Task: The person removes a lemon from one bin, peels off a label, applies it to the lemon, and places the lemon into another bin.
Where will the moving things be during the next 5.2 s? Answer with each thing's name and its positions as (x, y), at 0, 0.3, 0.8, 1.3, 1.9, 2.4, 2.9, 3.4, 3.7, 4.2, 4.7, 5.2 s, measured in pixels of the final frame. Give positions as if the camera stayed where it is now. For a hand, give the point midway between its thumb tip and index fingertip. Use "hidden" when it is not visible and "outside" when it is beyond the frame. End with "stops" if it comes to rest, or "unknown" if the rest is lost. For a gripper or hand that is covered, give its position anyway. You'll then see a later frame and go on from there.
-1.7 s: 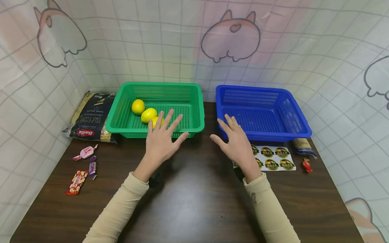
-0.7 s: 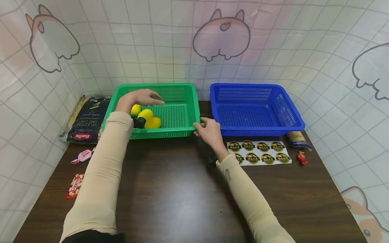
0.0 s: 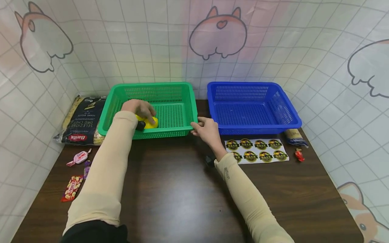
yellow lemon: (151, 123) (152, 123) (153, 110) (158, 104) (188, 149) (198, 158) (199, 156) (201, 154) (199, 151) (198, 154) (196, 152) (199, 155)
round black and gold sticker: (232, 144) (232, 144) (232, 144) (232, 144) (232, 144) (231, 145) (229, 142) (205, 151) (203, 152) (201, 157) (199, 153) (201, 158)
left hand: (157, 118) (155, 121) (159, 108) (161, 103) (190, 144) (199, 152) (199, 150) stops
right hand: (193, 120) (193, 119) (196, 119) (222, 137) (230, 142) (232, 144) (230, 141) (209, 147) (207, 148) (204, 151) (202, 148) (201, 151)

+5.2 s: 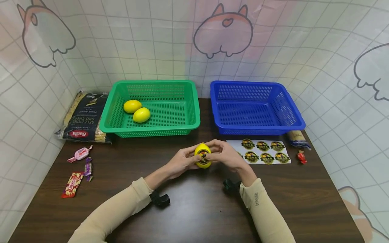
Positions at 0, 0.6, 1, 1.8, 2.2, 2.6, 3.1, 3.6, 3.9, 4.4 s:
yellow lemon: (203, 156) (202, 154) (208, 147) hidden (252, 86) (245, 97) (243, 114) (267, 118) stops
round black and gold sticker: (204, 157) (203, 155) (209, 149) (239, 96) (239, 81) (238, 91) (237, 107) (252, 110) stops
left hand: (202, 148) (200, 145) (204, 139) (211, 129) (217, 125) stops
right hand: (203, 150) (204, 146) (207, 140) (234, 91) (235, 79) (234, 87) (231, 107) (234, 100) (232, 91) (225, 114)

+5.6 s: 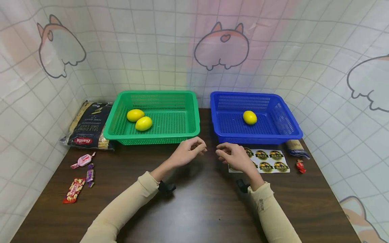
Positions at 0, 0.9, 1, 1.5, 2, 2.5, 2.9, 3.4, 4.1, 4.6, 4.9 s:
yellow lemon: (144, 124) (144, 124) (144, 124) (144, 124) (144, 124) (146, 125) (146, 121) (154, 107) (179, 134) (194, 154) (201, 158)
left hand: (205, 145) (162, 96) (158, 94) (150, 102) (151, 112) (149, 122) (151, 121) (158, 105) (178, 130) (194, 150) (200, 153)
right hand: (214, 149) (197, 126) (196, 127) (197, 128) (197, 127) (197, 127) (198, 127) (201, 131) (229, 154) (232, 163) (232, 162)

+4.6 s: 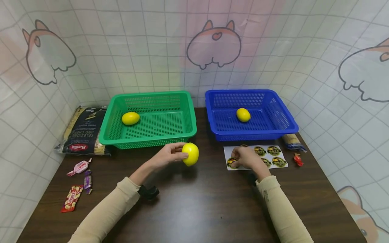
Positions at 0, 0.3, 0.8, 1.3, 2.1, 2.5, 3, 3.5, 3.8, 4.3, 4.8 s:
yellow lemon: (190, 154) (197, 158) (199, 160) (201, 163) stops
round black and gold sticker: (232, 163) (232, 162) (233, 162) (209, 160) (204, 162) (201, 166) (200, 164) (200, 163) (199, 162) (198, 162) (202, 162)
left hand: (190, 150) (197, 153) (198, 155) (201, 157) (200, 155) (200, 160) (199, 158) stops
right hand: (230, 161) (230, 160) (232, 156) (209, 154) (204, 156) (201, 159) (196, 156) (198, 156) (199, 154) stops

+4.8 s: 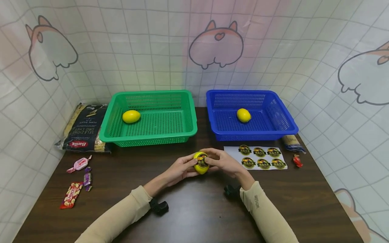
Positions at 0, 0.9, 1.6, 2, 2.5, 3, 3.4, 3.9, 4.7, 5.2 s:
yellow lemon: (201, 163) (218, 143) (238, 104) (238, 96) (232, 109) (232, 117) stops
round black and gold sticker: (203, 161) (219, 142) (238, 103) (238, 93) (231, 105) (230, 114) (235, 109) stops
left hand: (199, 154) (203, 148) (212, 130) (214, 128) (214, 130) (215, 130) (214, 130) (213, 133) (204, 152) (198, 155)
right hand: (202, 153) (215, 137) (233, 101) (234, 92) (228, 106) (228, 115) (226, 108) (219, 107) (210, 150) (205, 148)

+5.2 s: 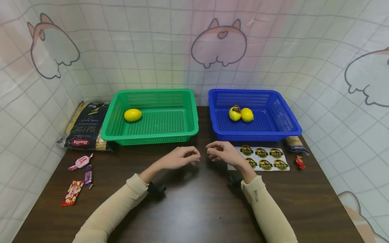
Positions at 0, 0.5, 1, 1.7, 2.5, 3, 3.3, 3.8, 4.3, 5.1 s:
yellow lemon: (133, 115) (133, 115) (133, 115) (133, 115) (134, 116) (135, 121) (143, 114) (158, 96) (173, 114) (192, 160)
left hand: (199, 155) (196, 139) (177, 108) (150, 89) (141, 111) (140, 117) (147, 111) (161, 95) (173, 112) (192, 155)
right hand: (206, 148) (198, 128) (195, 126) (196, 126) (195, 126) (195, 127) (195, 127) (195, 127) (197, 126) (233, 145)

